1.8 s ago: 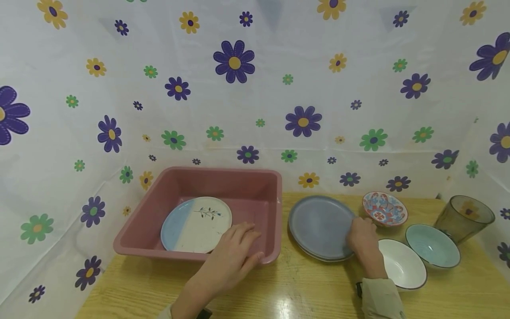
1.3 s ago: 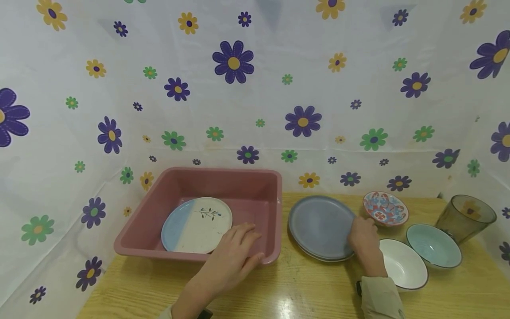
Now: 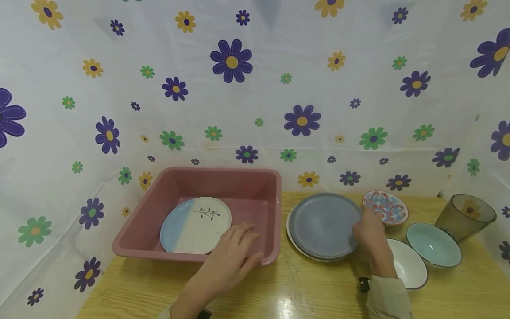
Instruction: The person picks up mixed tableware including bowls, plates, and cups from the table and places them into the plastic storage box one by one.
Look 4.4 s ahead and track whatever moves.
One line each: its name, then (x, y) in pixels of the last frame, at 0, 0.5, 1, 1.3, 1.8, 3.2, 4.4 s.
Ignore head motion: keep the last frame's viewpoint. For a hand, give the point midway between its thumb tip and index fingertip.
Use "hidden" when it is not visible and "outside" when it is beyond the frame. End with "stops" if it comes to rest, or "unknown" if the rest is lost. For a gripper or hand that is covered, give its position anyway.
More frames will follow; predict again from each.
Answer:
blue-gray round plate: (325, 226) (325, 225) (326, 223) (327, 223) (330, 220) (329, 216) (327, 229)
left hand: (253, 240) (253, 240) (253, 240) (254, 239) (255, 233) (268, 207) (276, 215)
right hand: (348, 217) (346, 217) (345, 214) (347, 213) (352, 208) (353, 203) (351, 201)

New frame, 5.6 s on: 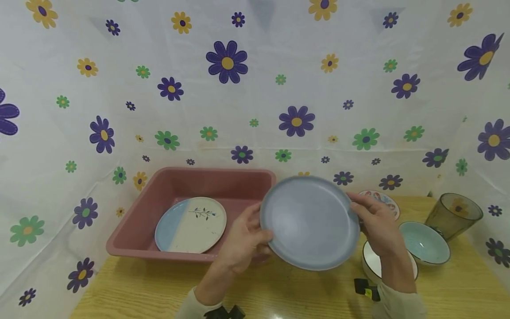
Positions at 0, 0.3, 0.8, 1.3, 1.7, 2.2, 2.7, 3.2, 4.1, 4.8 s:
blue-gray round plate: (310, 222) (304, 220) (293, 214) (279, 205) (270, 201) (256, 194) (239, 188) (216, 184) (197, 191) (189, 196)
left hand: (261, 214) (257, 212) (248, 206) (236, 201) (228, 198) (216, 194) (200, 190) (181, 189) (167, 188) (160, 192)
right hand: (331, 195) (326, 196) (319, 197) (307, 200) (300, 200) (285, 212) (274, 225) (266, 226) (257, 229) (257, 229)

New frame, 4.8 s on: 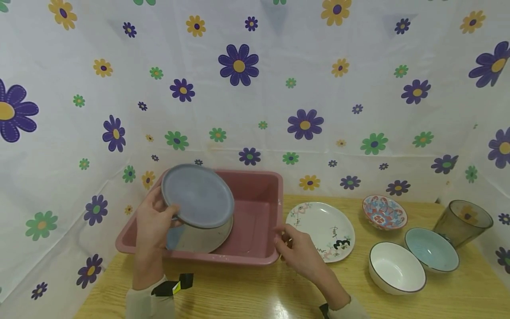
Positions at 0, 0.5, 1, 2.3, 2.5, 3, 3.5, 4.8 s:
blue-gray round plate: (198, 196) (196, 199) (194, 201) (196, 206) (196, 206) (196, 208) (196, 208) (194, 214)
left hand: (169, 191) (170, 192) (168, 196) (170, 201) (170, 201) (170, 202) (170, 205) (164, 220)

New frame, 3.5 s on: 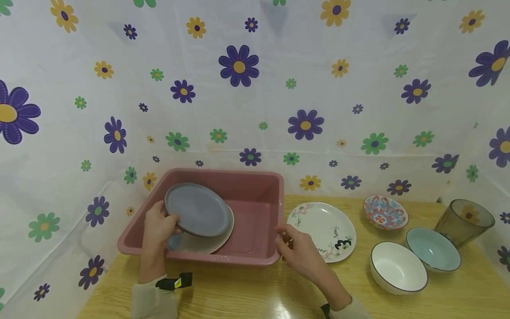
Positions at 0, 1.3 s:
left hand: (171, 206) (165, 221)

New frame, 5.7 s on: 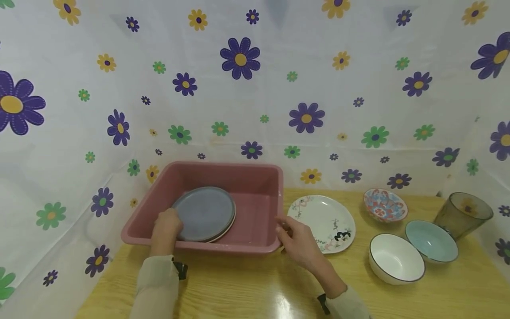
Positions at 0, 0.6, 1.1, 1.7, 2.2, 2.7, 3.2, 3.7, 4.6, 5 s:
left hand: (171, 217) (171, 216) (171, 215) (171, 216) (173, 211) (182, 202) (195, 191) (204, 190) (223, 194) (229, 196)
right hand: (266, 220) (266, 220) (266, 220) (266, 220) (266, 221) (268, 219) (276, 214) (291, 207) (322, 209) (325, 211)

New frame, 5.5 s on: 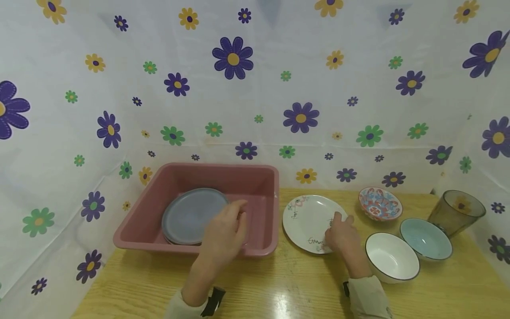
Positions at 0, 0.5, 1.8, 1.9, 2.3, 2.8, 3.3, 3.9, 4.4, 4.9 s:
white plate with floral and cartoon print: (316, 224) (316, 224) (311, 223) (311, 223) (311, 224) (311, 220) (310, 221) (313, 221) (324, 211) (330, 206)
right hand: (322, 219) (327, 224) (324, 217) (324, 217) (324, 218) (325, 207) (325, 206) (327, 205) (343, 198) (350, 196)

